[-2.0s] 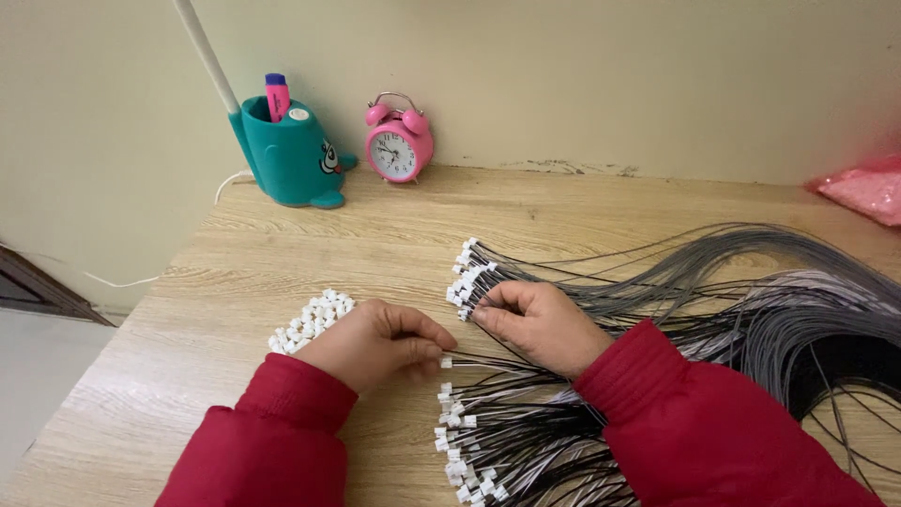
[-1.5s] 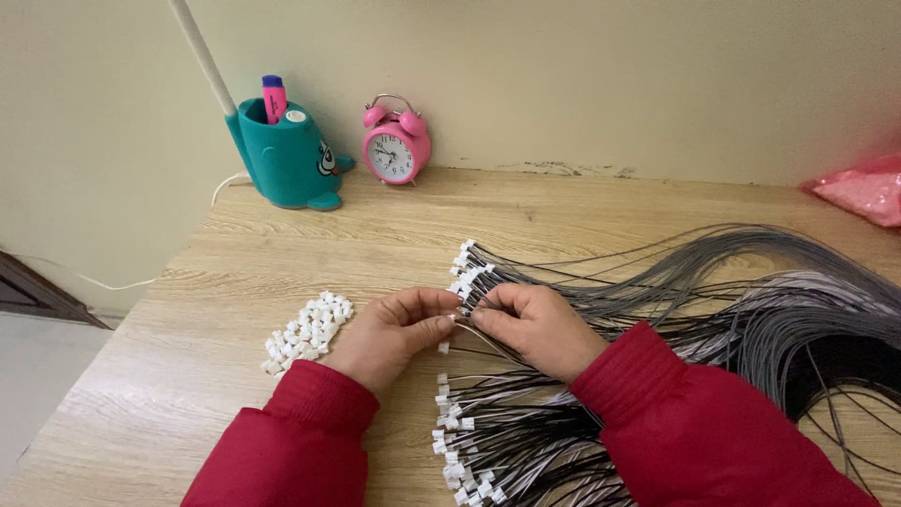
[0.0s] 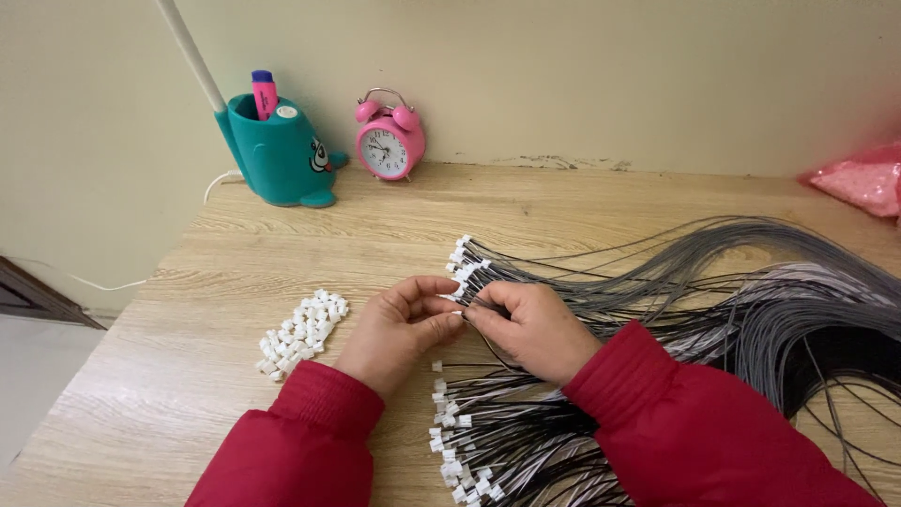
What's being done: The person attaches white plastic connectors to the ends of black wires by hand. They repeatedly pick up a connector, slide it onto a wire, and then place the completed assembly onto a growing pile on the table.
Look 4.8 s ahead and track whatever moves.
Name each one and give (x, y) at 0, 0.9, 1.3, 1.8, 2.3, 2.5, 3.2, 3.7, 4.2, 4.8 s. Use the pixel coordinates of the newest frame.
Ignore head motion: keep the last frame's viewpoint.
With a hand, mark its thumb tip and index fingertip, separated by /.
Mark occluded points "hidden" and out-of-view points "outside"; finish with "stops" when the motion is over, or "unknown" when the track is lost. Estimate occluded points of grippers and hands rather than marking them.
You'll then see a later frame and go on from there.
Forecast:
white plastic connector on wires: (439, 346) (439, 346) (438, 347) (448, 322) stops
left hand: (463, 319)/(456, 286) (458, 299)/(460, 293) (441, 363)/(438, 343) (450, 328)/(452, 321) (452, 325)/(457, 319) (453, 323)/(458, 319) (453, 317)/(460, 316) (456, 313)/(461, 310) (442, 317)/(444, 300) (441, 363)/(444, 352)
right hand: (474, 314)/(470, 318) (473, 295)/(466, 295) (469, 323)/(464, 325) (476, 319)/(472, 316) (474, 324)/(470, 318) (475, 323)/(473, 317) (472, 321)/(471, 318) (470, 312)/(465, 311) (464, 329)/(464, 323) (471, 329)/(469, 334)

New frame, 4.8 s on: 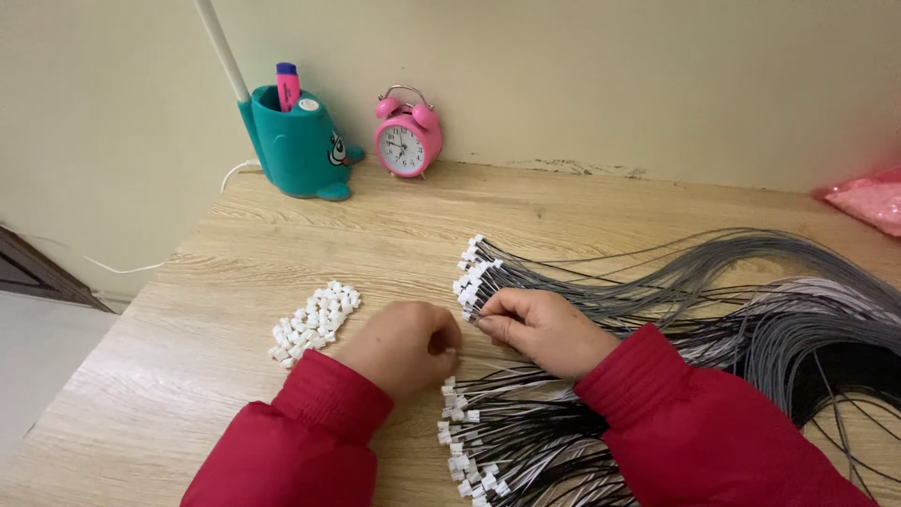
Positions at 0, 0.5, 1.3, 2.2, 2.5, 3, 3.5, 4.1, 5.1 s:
white plastic connector on wires: (452, 352) (478, 316) (469, 312) (475, 309) (477, 307) (469, 291) (475, 285) (476, 288) hidden
white plastic connector on wires: hidden hidden hidden hidden hidden hidden (450, 341) (448, 351) (471, 300)
left hand: (454, 358)/(457, 347) (476, 315)/(476, 311) (463, 312)/(475, 302) (467, 311)/(468, 292) (473, 311)/(473, 294) (463, 294)/(457, 281) (466, 281)/(465, 261) (453, 340)/(460, 333) (466, 299)/(473, 294)
right hand: (486, 326)/(483, 330) (487, 319)/(487, 328) (489, 322)/(487, 317) (493, 318)/(502, 323) (492, 318)/(500, 319) (485, 291)/(481, 295) (497, 293)/(497, 294) (495, 303)/(482, 297) (498, 306)/(493, 308)

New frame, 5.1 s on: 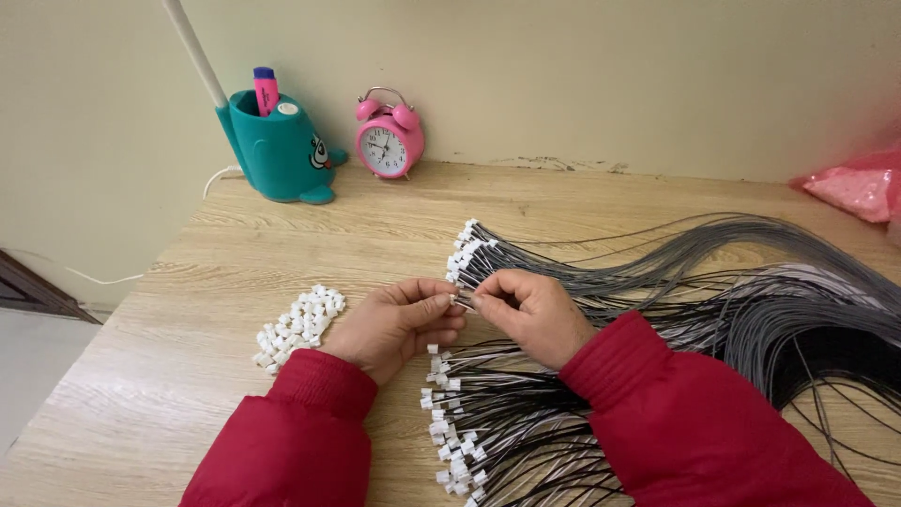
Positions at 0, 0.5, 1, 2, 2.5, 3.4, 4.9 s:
left hand: (448, 298)/(456, 292) (449, 298)/(457, 293) (452, 299)/(456, 293) (457, 300)/(464, 296) (456, 298)/(462, 291) (456, 298)/(447, 279) outside
right hand: (480, 304)/(476, 306) (481, 304)/(480, 309) (476, 303)/(483, 310) (471, 298)/(476, 304) (474, 296)/(473, 298) (492, 322)/(503, 309) outside

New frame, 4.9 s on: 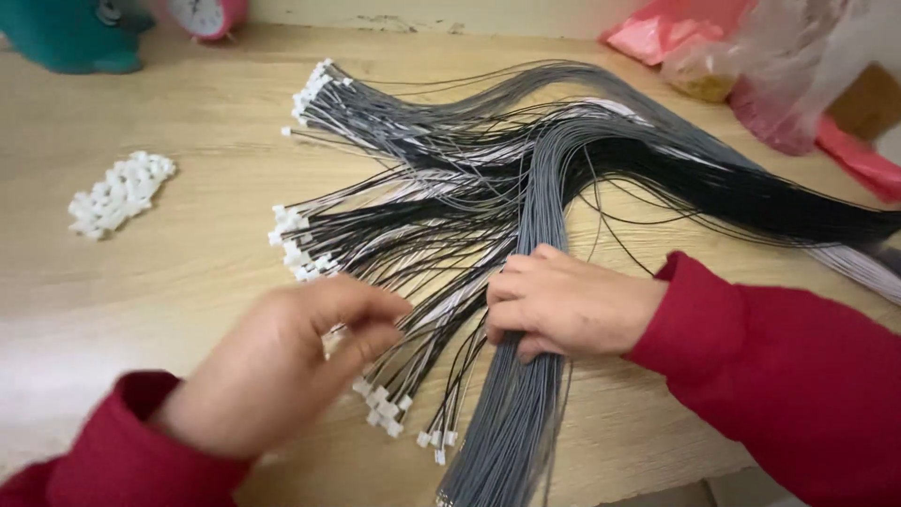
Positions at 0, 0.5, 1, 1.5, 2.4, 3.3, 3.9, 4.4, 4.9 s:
small bunch of grey wires: (496, 380) (508, 383) (508, 379) (496, 385) (504, 324) (393, 163) (303, 108) (326, 87) (328, 127)
left hand: (401, 338)/(411, 320) (505, 411)/(478, 401) (485, 403)/(465, 395) (489, 406)/(461, 393) (326, 301)/(412, 286) (244, 48)/(356, 54) (160, 13)/(266, 43) (265, 137)/(272, 137) (306, 149)/(305, 148)
right hand: (512, 364)/(500, 345) (519, 348)/(524, 339) (517, 362)/(526, 347) (492, 363)/(507, 363) (517, 339)/(502, 319) (384, 179)/(411, 195) (300, 116)/(305, 136) (326, 88)/(324, 108) (322, 135)/(335, 153)

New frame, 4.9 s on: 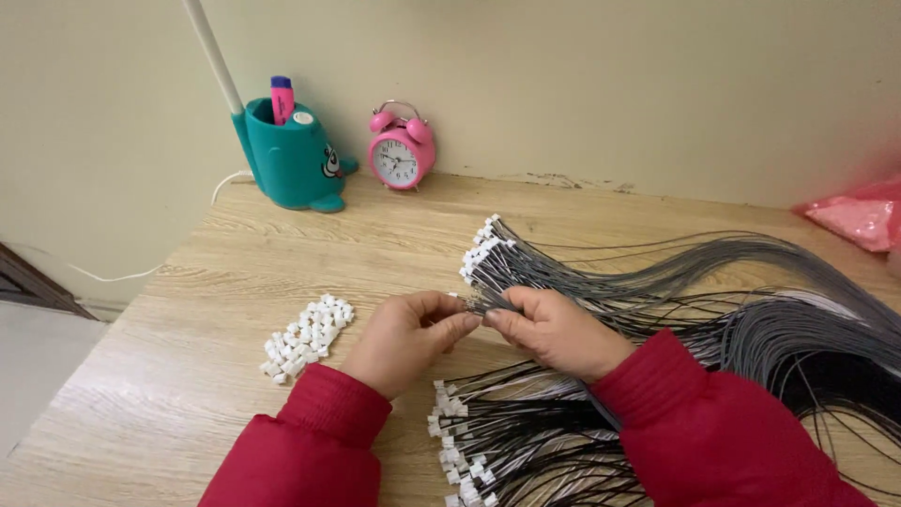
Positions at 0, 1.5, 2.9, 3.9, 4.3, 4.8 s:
small bunch of grey wires: (500, 303) (513, 299) (509, 295) (503, 288) (482, 353) (498, 311)
left hand: (475, 323)/(470, 315) (451, 319)/(457, 306) (459, 311)/(471, 305) (463, 306)/(466, 296) (444, 298)/(450, 291) (447, 299)/(451, 293)
right hand: (492, 308)/(500, 326) (488, 315)/(490, 320) (489, 316)/(495, 317) (490, 298)/(498, 311) (479, 372)/(484, 370) (492, 336)/(506, 336)

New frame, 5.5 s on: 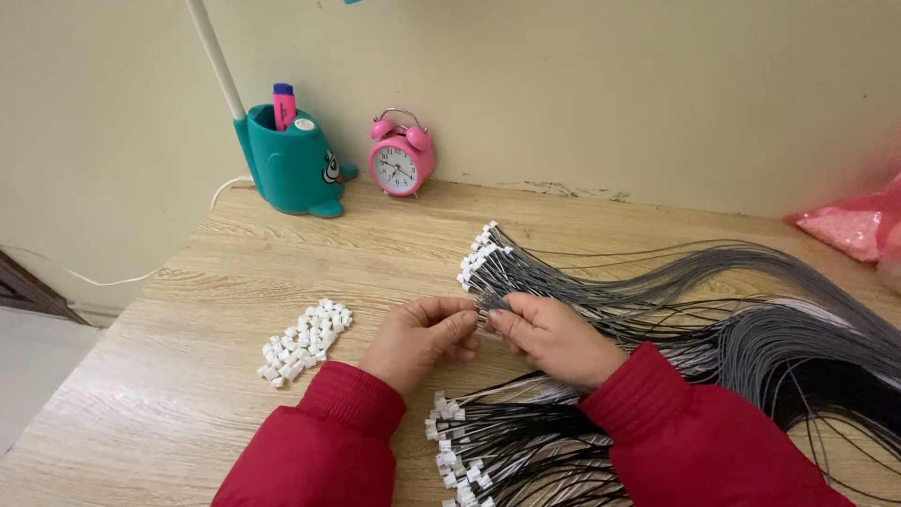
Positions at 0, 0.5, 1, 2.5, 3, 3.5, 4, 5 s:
white plastic connector on wires: (477, 318) (476, 314) (469, 319) (472, 318) (470, 312) (460, 310) hidden hidden
small bunch of grey wires: (497, 303) (508, 301) (509, 298) (501, 308) (494, 300) (475, 364) (500, 317) (494, 310)
left hand: (472, 317)/(475, 312) (473, 315)/(474, 316) (459, 319)/(468, 310) (464, 316)/(471, 310) (463, 312)/(467, 303) (460, 315)/(466, 299) (456, 300)/(470, 314) (472, 310)/(472, 309)
right hand: (495, 311)/(502, 337) (480, 310)/(489, 322) (491, 318)/(498, 315) (489, 323)/(495, 319) (486, 312)/(484, 316) (472, 397)/(481, 387) (491, 341)/(495, 337) (490, 321)/(493, 339)

